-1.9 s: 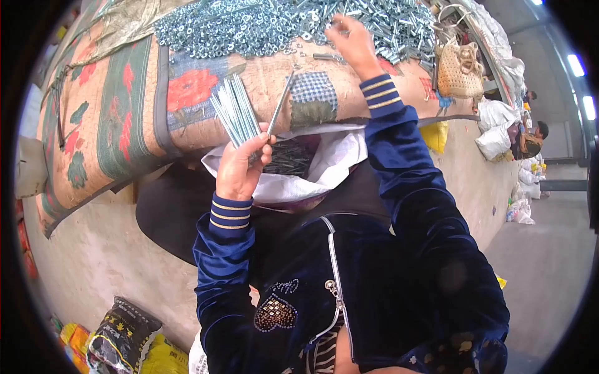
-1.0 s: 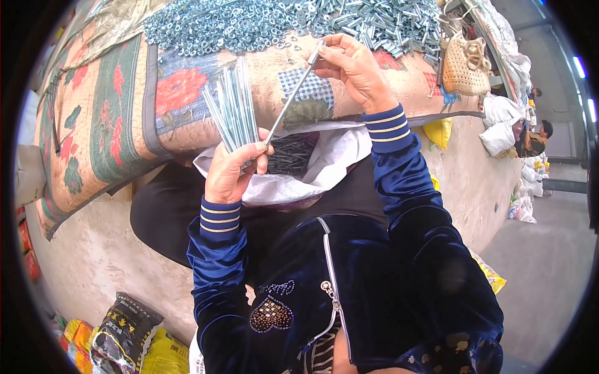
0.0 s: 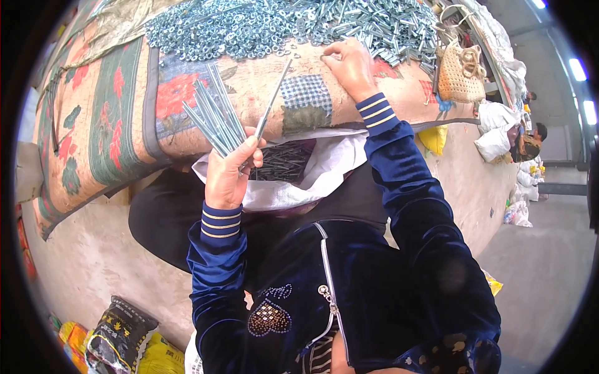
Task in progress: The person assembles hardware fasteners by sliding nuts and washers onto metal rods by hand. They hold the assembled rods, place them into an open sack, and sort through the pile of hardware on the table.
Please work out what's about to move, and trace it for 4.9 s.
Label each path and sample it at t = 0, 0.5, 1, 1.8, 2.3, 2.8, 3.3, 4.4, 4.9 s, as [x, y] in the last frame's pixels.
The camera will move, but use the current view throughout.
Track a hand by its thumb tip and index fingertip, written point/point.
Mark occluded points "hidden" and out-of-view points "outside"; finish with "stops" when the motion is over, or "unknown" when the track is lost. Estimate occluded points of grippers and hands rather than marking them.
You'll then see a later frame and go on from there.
bunch of long silver bolts: [218, 120] [213, 121] [218, 122] [210, 121] [218, 121] [219, 122] [213, 123] [235, 125] [237, 125]
long silver bolt: [272, 99] [266, 100] [274, 102] [261, 96] [274, 102] [280, 103] [274, 101] [292, 154] hidden
small flat washer: hidden [296, 52] [291, 63] [257, 106] [268, 112] [271, 115] [265, 115] hidden hidden
small hex nut: hidden hidden hidden [282, 49] [297, 61] [290, 88] [272, 105] hidden hidden
left hand: [252, 139]/[254, 132] [246, 139]/[247, 130] [252, 140]/[254, 131] [243, 138]/[245, 129] [250, 142]/[252, 132] [254, 145]/[256, 136] [251, 140]/[250, 131] [255, 145]/[257, 148] [262, 147]/[265, 145]
right hand: [325, 58]/[326, 53] [298, 52]/[301, 46] [300, 65]/[292, 57] [282, 49]/[283, 44] [304, 64]/[301, 55] [291, 94]/[279, 74] [276, 90]/[285, 100] [304, 113]/[304, 104] [331, 53]/[328, 42]

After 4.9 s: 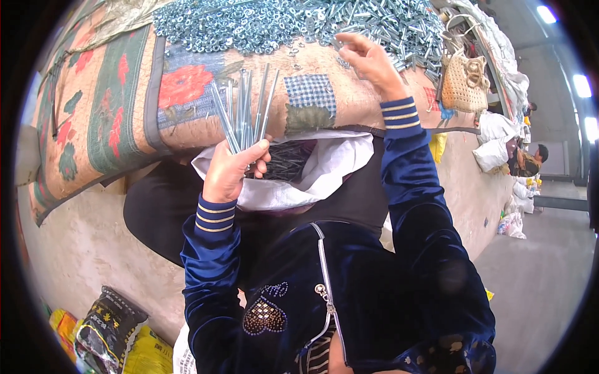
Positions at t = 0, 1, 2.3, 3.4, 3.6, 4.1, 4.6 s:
bunch of long silver bolts: [241, 119] [233, 123] [224, 117] [210, 118] [210, 118] [213, 117] [226, 119]
long silver bolt: [269, 106] [270, 102] [266, 98] [254, 91] [253, 93] [257, 93] [273, 102]
short metal sleeve: [338, 45] [265, 128] [258, 120] [247, 115] [246, 116] [249, 116] [261, 124]
small flat washer: hidden hidden [301, 42] [270, 44] [249, 106] [252, 107] [265, 115]
small hex nut: hidden hidden hidden hidden [273, 47] [280, 48] [292, 67]
left hand: [265, 143]/[267, 141] [260, 141]/[264, 138] [251, 135]/[253, 131] [243, 133]/[244, 129] [241, 133]/[243, 130] [244, 134]/[246, 131] [255, 139]/[256, 136]
right hand: [340, 54]/[337, 44] [283, 114]/[281, 104] [302, 44]/[306, 41] [271, 44]/[275, 41] [277, 45]/[278, 43] [282, 50]/[289, 48] [294, 60]/[291, 58]

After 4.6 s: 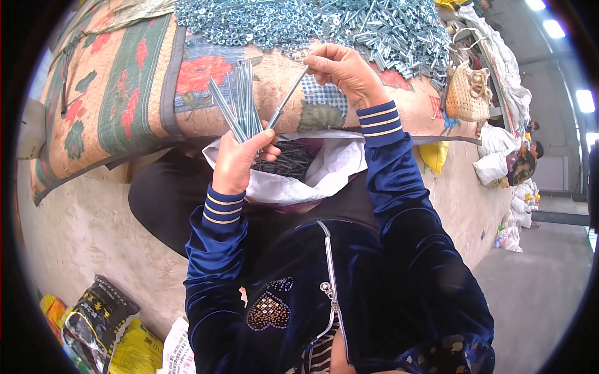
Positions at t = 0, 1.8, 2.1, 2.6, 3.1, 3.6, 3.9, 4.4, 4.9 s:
bunch of long silver bolts: [241, 110] [250, 109] [249, 112] [256, 113] [256, 114] [257, 114] [252, 111] [258, 111] [248, 109]
long silver bolt: [288, 97] [305, 105] [303, 107] [304, 107] [300, 110] [303, 104] [313, 100] stops
short metal sleeve: [275, 118] [287, 120] [285, 123] [285, 125] [281, 127] [286, 124] [291, 119] [290, 121] [287, 117]
small flat washer: [280, 109] [293, 113] [291, 116] hidden hidden hidden hidden hidden hidden
left hand: [269, 131]/[269, 129] [278, 130]/[273, 131] [279, 133]/[276, 131] [282, 133]/[278, 131] [281, 132]/[277, 131] [283, 137]/[279, 136] [277, 127]/[276, 133] stops
right hand: [311, 59]/[308, 57] [301, 92]/[299, 91] [298, 113]/[295, 109] [293, 111]/[295, 112] [289, 121]/[291, 114] [299, 107]/[301, 100] [308, 115]/[302, 105] [310, 117]/[303, 105] [301, 103]/[302, 105]

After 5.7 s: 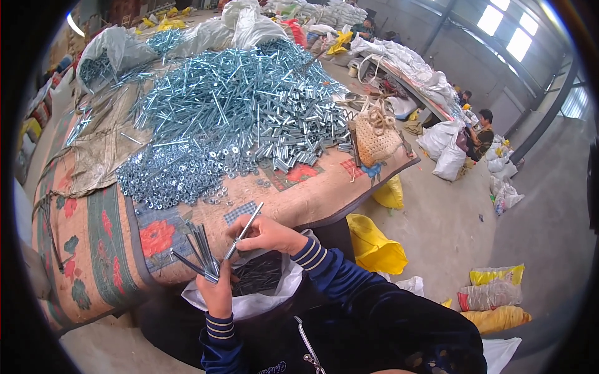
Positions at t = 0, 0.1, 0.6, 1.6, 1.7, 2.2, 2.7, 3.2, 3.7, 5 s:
bunch of long silver bolts: [202, 257] [203, 257] [202, 257] [196, 254] [199, 251] [205, 256] [213, 255] [213, 258] [218, 257] [184, 260]
long silver bolt: [243, 232] [244, 231] [242, 230] [262, 230] [258, 261] hidden hidden hidden hidden hidden
long silver bolt: hidden hidden hidden hidden hidden hidden [230, 237] [234, 240] [240, 241] [205, 234]
short metal sleeve: hidden hidden hidden hidden hidden hidden [263, 170] [241, 203] [245, 199] [208, 254]
small flat washer: hidden hidden hidden [254, 246] [261, 269] hidden hidden hidden hidden hidden
left hand: [226, 263]/[228, 266] [227, 263]/[229, 266] [226, 261]/[228, 269] [219, 258]/[224, 266] [220, 260]/[225, 262] [224, 266]/[227, 265] [233, 268]/[238, 266] [233, 270]/[240, 269] [238, 272]/[243, 271] [207, 264]/[210, 260]
right hand: [233, 236]/[237, 241] [235, 243]/[239, 243] [237, 230]/[234, 224] [255, 254]/[255, 244] [261, 258]/[260, 247] [280, 170]/[287, 163] [268, 177]/[265, 169] [246, 207]/[239, 199] [248, 197]/[242, 190] [230, 200]/[230, 193]

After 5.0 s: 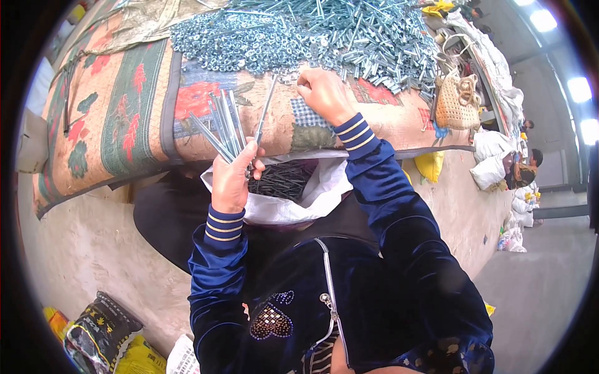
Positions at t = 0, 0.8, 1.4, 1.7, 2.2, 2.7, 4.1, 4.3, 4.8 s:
bunch of long silver bolts: [226, 132] [235, 133] [230, 131] [227, 134] [229, 132] [240, 127] [261, 122] [268, 124] [294, 125]
long silver bolt: [265, 110] [276, 117] [272, 112] [269, 113] [272, 114] [285, 113] [312, 117] [317, 115] [332, 119]
short metal sleeve: [258, 134] [266, 142] [263, 138] [259, 139] [264, 137] [273, 136] [291, 135] [296, 138] [316, 140]
small flat washer: [299, 84] [289, 82] [266, 129] [263, 130] [267, 127] [277, 127] [300, 128] [305, 128] [321, 129]
small hex nut: hidden hidden hidden hidden [291, 62] [303, 85] hidden hidden hidden
left hand: [253, 144]/[256, 141] [259, 146]/[264, 145] [254, 146]/[256, 145] [253, 148]/[254, 146] [258, 145]/[261, 144] [265, 146]/[266, 144] [284, 143]/[280, 141] [286, 143]/[280, 140] [305, 146]/[297, 142]
right hand: [302, 87]/[305, 81] [298, 83]/[294, 73] [287, 70]/[287, 68] [290, 73]/[290, 69] [296, 62]/[297, 59] [304, 92]/[298, 82] [314, 98]/[309, 103] [316, 102]/[310, 103] [327, 108]/[320, 106]

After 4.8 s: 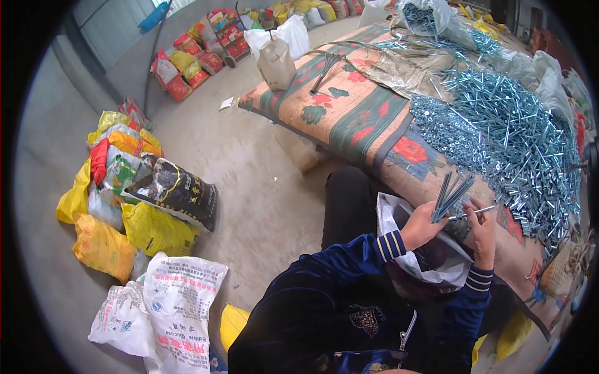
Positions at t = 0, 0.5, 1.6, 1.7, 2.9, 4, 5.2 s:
bunch of long silver bolts: [448, 199] [454, 198] [435, 186] [437, 187] [432, 175] [427, 170] [428, 171]
short metal sleeve: hidden hidden [488, 188] [486, 186] [438, 200] [431, 191] hidden
small flat washer: hidden hidden hidden hidden hidden [477, 182] [466, 164]
left hand: [446, 217]/[443, 212] [455, 218]/[452, 219] [438, 203]/[440, 209] [439, 204]/[441, 210] [440, 191]/[440, 196] [435, 184]/[435, 188] [439, 186]/[439, 190]
right hand: [472, 205]/[469, 204] [470, 211]/[468, 210] [493, 187]/[490, 184] [492, 186]/[489, 183] [477, 196]/[476, 195] [477, 182]/[480, 182] [468, 170]/[469, 164]

